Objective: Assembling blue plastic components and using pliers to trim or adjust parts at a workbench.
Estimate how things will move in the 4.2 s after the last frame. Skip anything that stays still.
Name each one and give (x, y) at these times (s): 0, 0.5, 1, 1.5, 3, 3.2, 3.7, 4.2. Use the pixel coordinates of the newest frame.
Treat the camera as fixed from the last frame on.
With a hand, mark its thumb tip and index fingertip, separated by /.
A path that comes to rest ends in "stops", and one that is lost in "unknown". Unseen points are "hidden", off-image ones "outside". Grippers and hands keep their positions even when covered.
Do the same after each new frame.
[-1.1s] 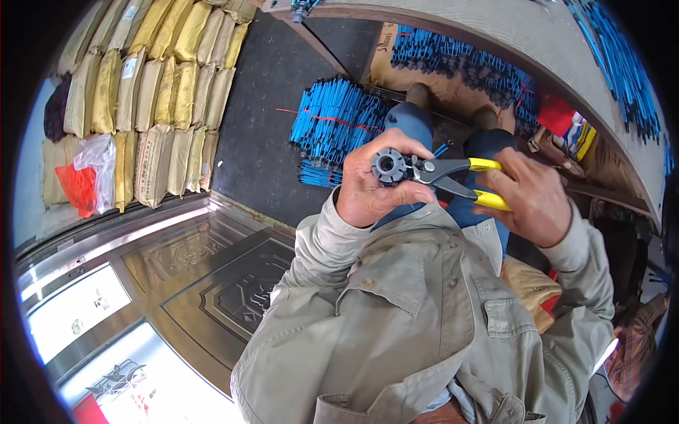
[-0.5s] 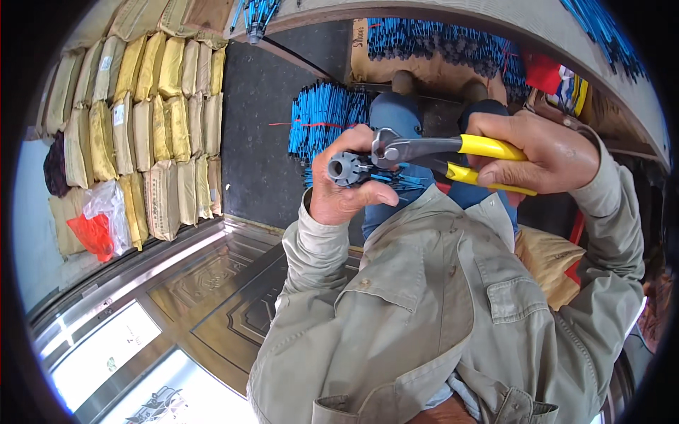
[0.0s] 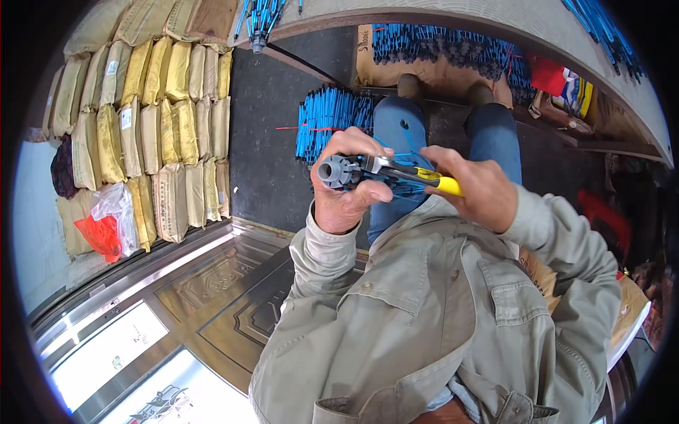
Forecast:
yellow-handled pliers: (421, 176) (468, 160) (482, 143) (550, 17) (542, 20) stops
blue umbrella rib assembly with black hub: (363, 175) (380, 177) (399, 159) (432, 165) (412, 203) (414, 204) (418, 231) (413, 269)
left hand: (399, 207)/(380, 151) (399, 213)/(392, 145) (443, 186)/(418, 123) (489, 170)/(448, 111) (389, 197)/(386, 169) (393, 207)/(394, 177) (379, 252)/(402, 213) (325, 268)/(393, 239)
right hand: (436, 191)/(427, 155) (502, 178)/(473, 151) (514, 157)/(486, 122) (554, 35)/(559, 11) (422, 215)/(399, 189) (425, 214)/(407, 172) (424, 249)/(416, 206) (424, 284)/(426, 263)

